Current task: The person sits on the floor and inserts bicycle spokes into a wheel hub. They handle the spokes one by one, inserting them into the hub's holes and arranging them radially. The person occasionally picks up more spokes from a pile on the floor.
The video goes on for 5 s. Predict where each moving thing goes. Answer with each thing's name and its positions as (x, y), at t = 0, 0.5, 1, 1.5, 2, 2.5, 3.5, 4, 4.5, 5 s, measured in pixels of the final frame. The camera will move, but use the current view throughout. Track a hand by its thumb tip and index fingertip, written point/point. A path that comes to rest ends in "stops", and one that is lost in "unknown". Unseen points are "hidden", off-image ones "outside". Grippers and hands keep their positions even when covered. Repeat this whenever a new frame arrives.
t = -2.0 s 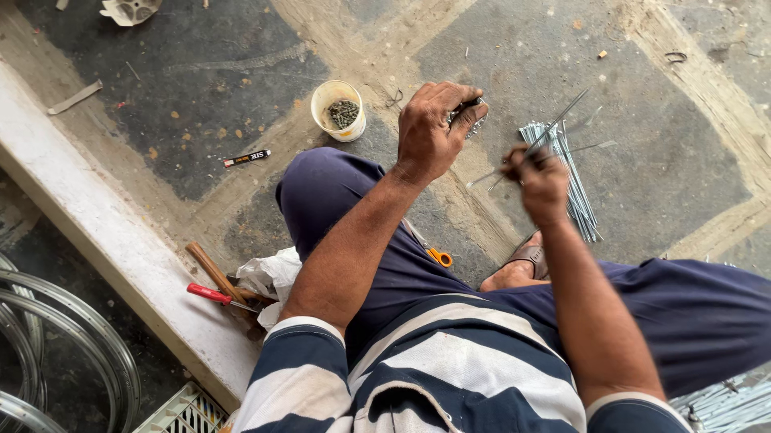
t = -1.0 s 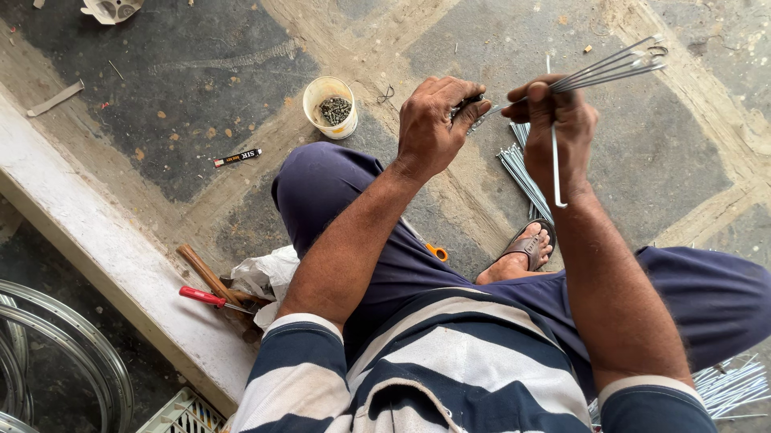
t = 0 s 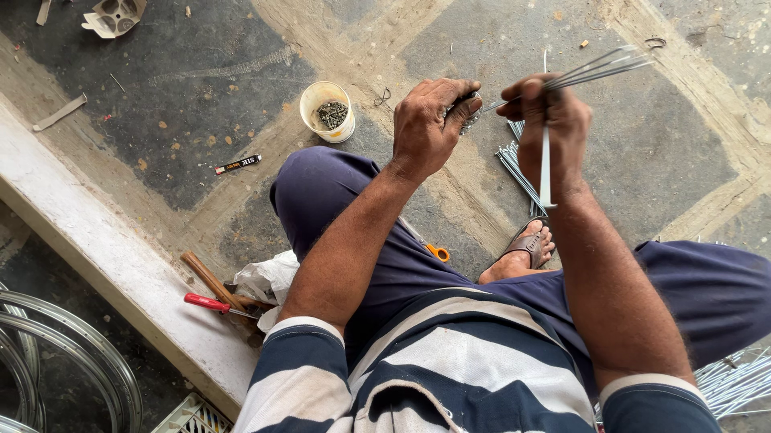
metal bicycle wheel hub: (464, 112) (464, 110) (464, 116) (465, 116) (464, 118) (465, 117) (468, 117) (469, 116) (471, 113) (474, 85)
small bunch of steel spokes: (559, 82) (612, 80) (621, 65) (588, 38) (567, 52) (567, 48) (600, 54) (524, 77) hidden hidden
right hand: (527, 83)/(515, 93) (577, 79)/(552, 91) (578, 72)/(552, 84) (559, 39)/(541, 60) (536, 53)/(521, 73) (550, 41)/(533, 58) (561, 47)/(538, 64) (487, 83)/(495, 74) (537, 151)/(549, 146) (527, 182)/(529, 185)

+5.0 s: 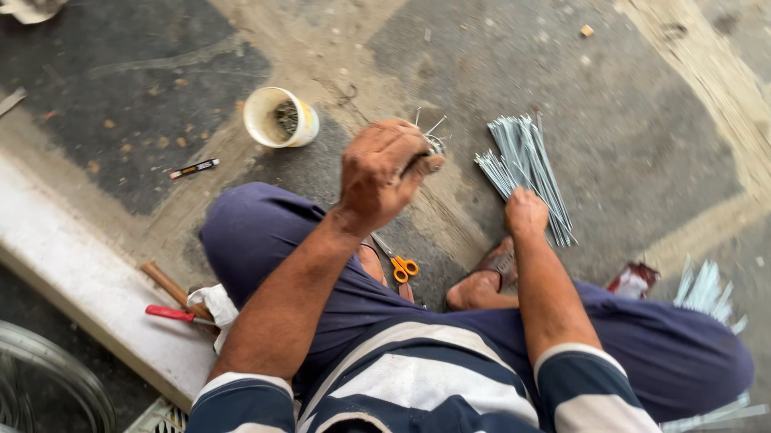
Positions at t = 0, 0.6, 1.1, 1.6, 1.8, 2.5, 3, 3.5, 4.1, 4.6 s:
metal bicycle wheel hub: (428, 148) (408, 157) (408, 172) (404, 168) (403, 167) (410, 172) (421, 185) (420, 183) (410, 168) (418, 170)
large bunch of steel spokes: hidden (521, 198) (531, 202) (480, 192) (472, 186) (523, 165) (470, 156) (499, 152) (456, 203) (515, 181)
left hand: (444, 161)/(427, 150) (433, 155)/(413, 153) (429, 165)/(409, 163) (424, 160)/(403, 161) (425, 161)/(403, 160) (434, 161)/(413, 160) (445, 173)/(427, 162) (433, 175)/(431, 155) (425, 161)/(421, 144) (431, 163)/(425, 145)
right hand: (514, 195)/(516, 198) (523, 206)/(528, 199) (525, 199)/(532, 197) (466, 190)/(462, 187) (458, 194)/(461, 196) (506, 172)/(502, 169) (449, 154)/(447, 159) (481, 158)/(473, 153) (446, 197)/(440, 199) (484, 183)/(474, 183)

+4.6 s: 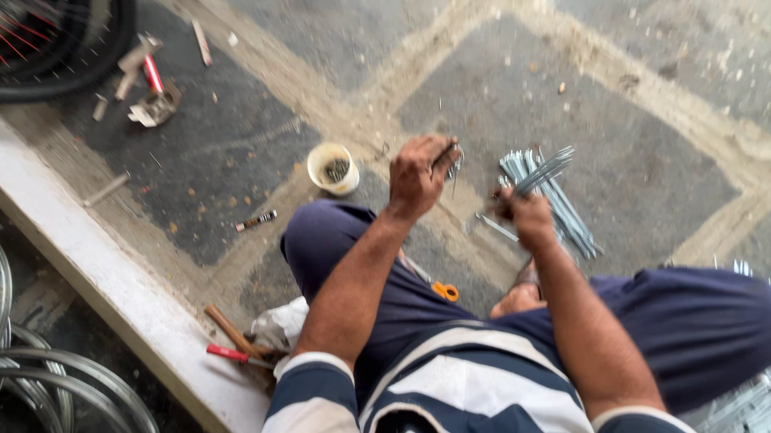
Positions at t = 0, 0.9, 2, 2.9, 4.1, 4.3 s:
large bunch of steel spokes: (530, 183) (597, 127) (560, 109) (558, 112) stops
left hand: (459, 152)/(452, 142) (467, 153)/(461, 143) (470, 158)/(470, 144) stops
right hand: (504, 189)/(495, 193) (566, 121)/(560, 123) (532, 108)/(524, 115) (538, 108)/(521, 123) (543, 104)/(519, 123) (535, 108)/(513, 127)

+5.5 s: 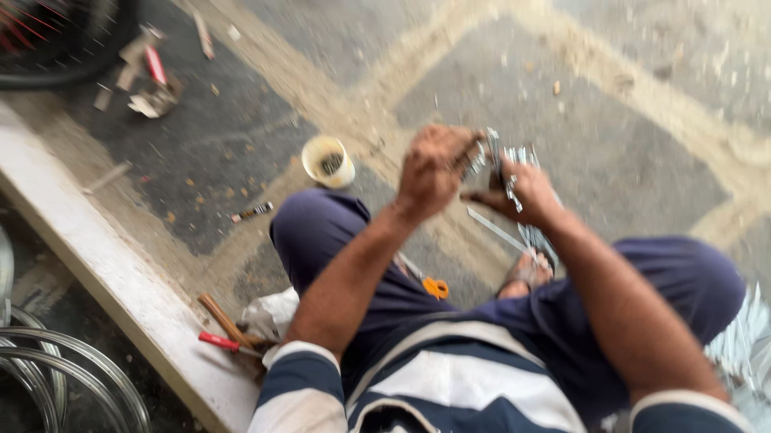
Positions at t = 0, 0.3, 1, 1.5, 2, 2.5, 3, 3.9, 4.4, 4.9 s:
metal bicycle wheel hub: (476, 158) (488, 170) (485, 176) (498, 151) (484, 163) (506, 140) (499, 109) (407, 154) (419, 179) (417, 187)
large bunch of steel spokes: (500, 174) (495, 169) (570, 120) (588, 123) (584, 134) (576, 130) (551, 136) (614, 137) (572, 161) (496, 159)
left hand: (479, 152)/(481, 134) (499, 157)/(502, 144) (458, 139)/(485, 125) (476, 144)/(508, 149) (475, 130)/(503, 141) (482, 148)/(514, 179) (480, 152)/(449, 154) (375, 126)/(370, 138) (417, 147)/(383, 147) (417, 151)/(389, 152)
right hand: (472, 196)/(492, 175) (477, 182)/(483, 173) (531, 128)/(531, 123) (553, 118)/(556, 117) (542, 135)/(550, 132) (548, 131)/(544, 126) (521, 153)/(533, 139) (588, 126)/(573, 132) (535, 153)/(525, 146) (461, 151)/(453, 145)

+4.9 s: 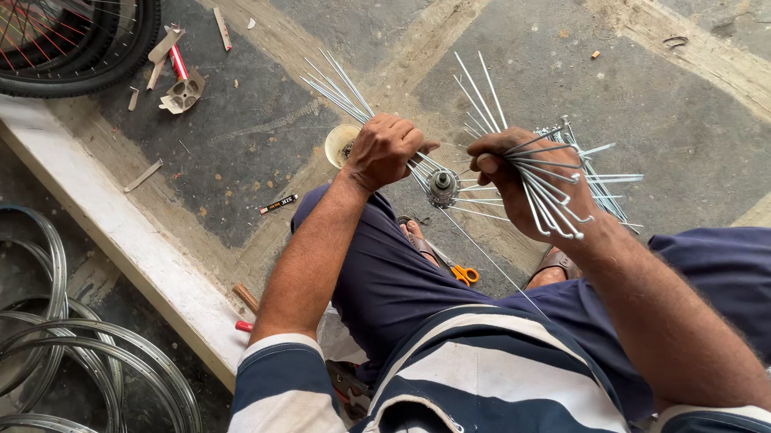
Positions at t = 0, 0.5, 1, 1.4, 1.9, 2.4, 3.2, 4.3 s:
metal bicycle wheel hub: (442, 186) (440, 185) (445, 185) (445, 183) (445, 178) (450, 173) (448, 169) (451, 164)
large bunch of steel spokes: (524, 165) (524, 150) (518, 142) (512, 142) (540, 132) (560, 125) (520, 111) (570, 115)
left hand: (438, 147)/(408, 151) (436, 145)/(407, 148) (441, 145)/(410, 149) (439, 142)/(411, 146) (437, 136)/(408, 143) (440, 132)/(412, 139) (436, 128)/(408, 137) (439, 122)/(408, 134)
right hand: (482, 159)/(473, 152) (478, 150)/(473, 151) (476, 144)/(478, 155) (472, 145)/(474, 156) (509, 134)/(497, 132) (519, 121)/(507, 138) (496, 124)/(492, 116) (536, 110)/(530, 123)

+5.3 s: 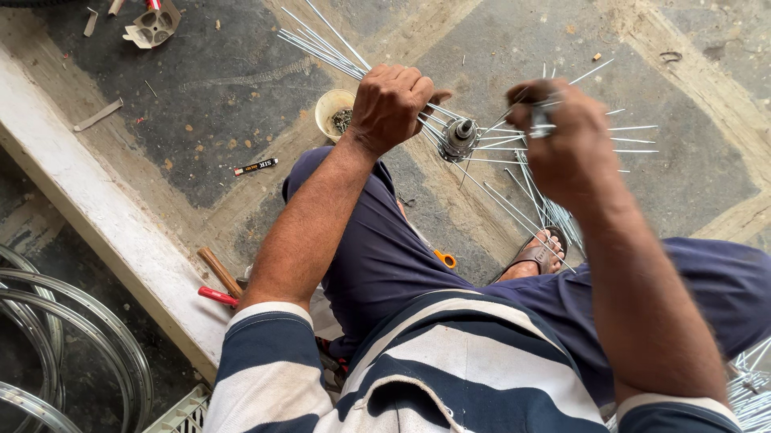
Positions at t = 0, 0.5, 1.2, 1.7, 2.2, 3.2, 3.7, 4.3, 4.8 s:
metal bicycle wheel hub: (458, 140) (457, 137) (458, 133) (458, 133) (460, 129) (462, 121) (464, 115) stops
large bunch of steel spokes: (542, 106) (666, 87) (607, 70) (603, 82) (598, 73) (547, 103) (567, 102) (623, 110) (596, 105)
left hand: (450, 94)/(417, 100) (450, 92)/(415, 102) (449, 89)/(414, 99) (448, 88)/(414, 99) (448, 84)/(413, 96) (446, 75)/(415, 87) (445, 72)/(414, 86) stops
right hand: (520, 104)/(514, 104) (642, 90)/(634, 76) (559, 61)/(551, 40) (573, 67)/(571, 51) (558, 55)/(545, 83) (513, 93)/(508, 109) (549, 91)/(532, 90) (617, 120)/(585, 119) (572, 113)/(549, 117)

